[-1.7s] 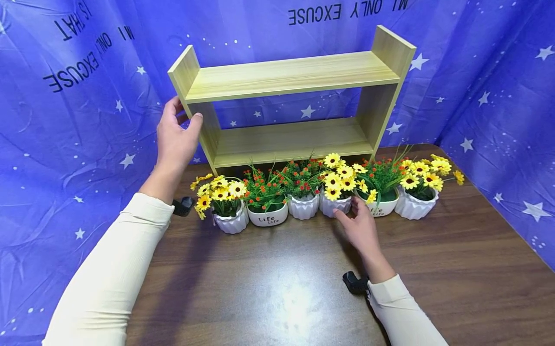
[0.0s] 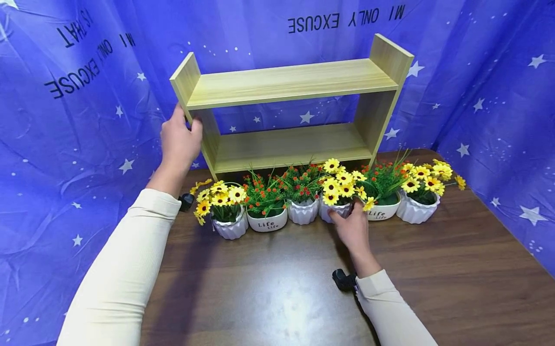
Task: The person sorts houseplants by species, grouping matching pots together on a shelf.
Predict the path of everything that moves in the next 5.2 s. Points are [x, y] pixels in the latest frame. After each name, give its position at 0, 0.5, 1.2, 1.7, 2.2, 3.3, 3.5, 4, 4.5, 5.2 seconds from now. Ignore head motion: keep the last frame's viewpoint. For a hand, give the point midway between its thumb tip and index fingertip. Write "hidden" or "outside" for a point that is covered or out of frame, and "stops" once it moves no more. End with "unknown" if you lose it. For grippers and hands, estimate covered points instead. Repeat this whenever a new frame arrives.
yellow daisies in white ribbed pot: [337, 195] [337, 196] [338, 195] [343, 195] [349, 191] [367, 150] [374, 128] [372, 76] [372, 49] [366, 38]
right hand: [343, 205] [341, 204] [340, 202] [346, 203] [353, 200] [374, 163] [380, 145] [379, 93] [384, 61] [372, 49]

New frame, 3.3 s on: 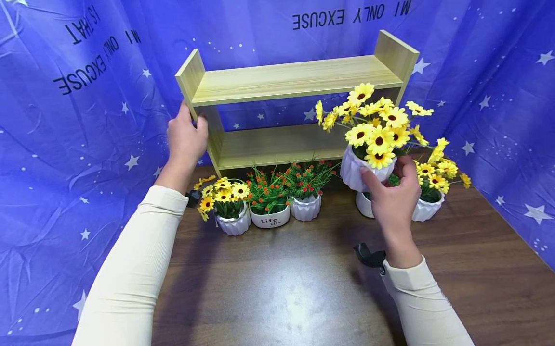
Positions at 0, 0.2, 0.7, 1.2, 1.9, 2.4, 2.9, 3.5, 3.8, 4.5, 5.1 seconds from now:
yellow daisies in white ribbed pot: [371, 147] [379, 125] [378, 73] [378, 46] [372, 35] [367, 30] stops
right hand: [378, 160] [384, 143] [384, 90] [389, 58] [378, 46] [376, 39] [376, 36] [394, 62] [407, 104] [427, 165] [450, 192]

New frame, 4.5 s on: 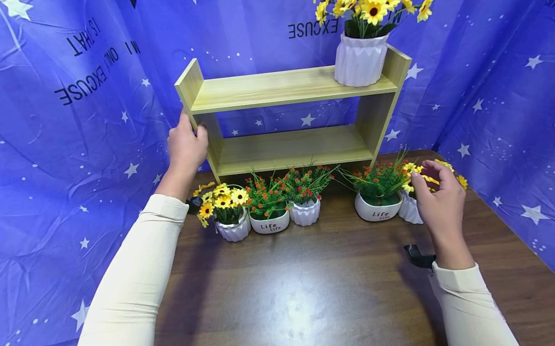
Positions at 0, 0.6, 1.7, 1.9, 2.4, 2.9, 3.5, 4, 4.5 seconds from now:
yellow daisies in white ribbed pot: [417, 193] [417, 193] [417, 193] [417, 193] [424, 193] [423, 192] [431, 190] [441, 178] [447, 148]
right hand: [422, 167] [446, 194] [439, 205] [436, 204] [430, 202] [428, 200] [437, 197] [448, 187] [453, 161]

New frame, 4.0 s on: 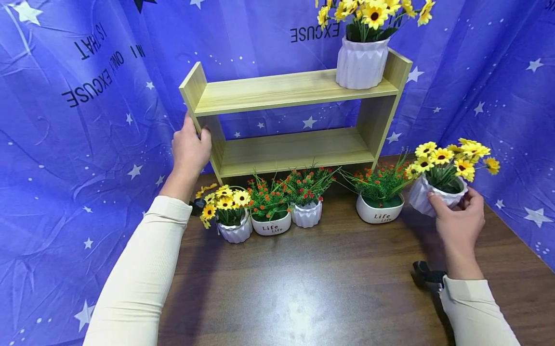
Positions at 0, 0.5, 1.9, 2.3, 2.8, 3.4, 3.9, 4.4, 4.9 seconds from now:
yellow daisies in white ribbed pot: [442, 180] [448, 150] [302, 57] [292, 53] [291, 49] stops
right hand: [449, 189] [454, 163] [310, 63] [299, 62] [299, 58] [298, 55] [312, 60] [308, 135] [273, 188]

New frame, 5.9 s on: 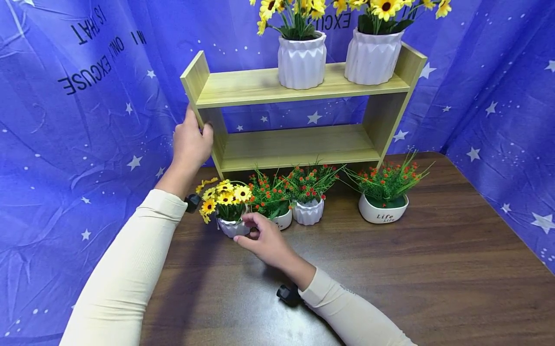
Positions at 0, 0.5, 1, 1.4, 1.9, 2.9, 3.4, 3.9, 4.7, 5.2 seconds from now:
yellow daisies in white ribbed pot with twine: [231, 209] [231, 209] [229, 208] [230, 209] [229, 209] [229, 209] [233, 208] [237, 205] [251, 179] [268, 137]
right hand: [238, 230] [240, 229] [243, 222] [240, 217] [237, 218] [235, 215] [239, 215] [243, 212] [259, 188] [275, 145]

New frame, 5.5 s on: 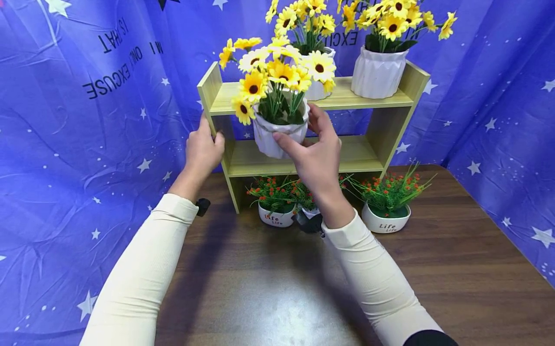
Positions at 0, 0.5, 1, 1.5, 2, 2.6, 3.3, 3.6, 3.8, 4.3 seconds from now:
yellow daisies in white ribbed pot with twine: [279, 106] [266, 73] [256, 66] [247, 61] [242, 56] stops
right hand: [287, 118] [275, 83] [264, 75] [255, 70] [249, 66] [313, 125] [419, 192] [419, 208] [412, 212] [400, 210]

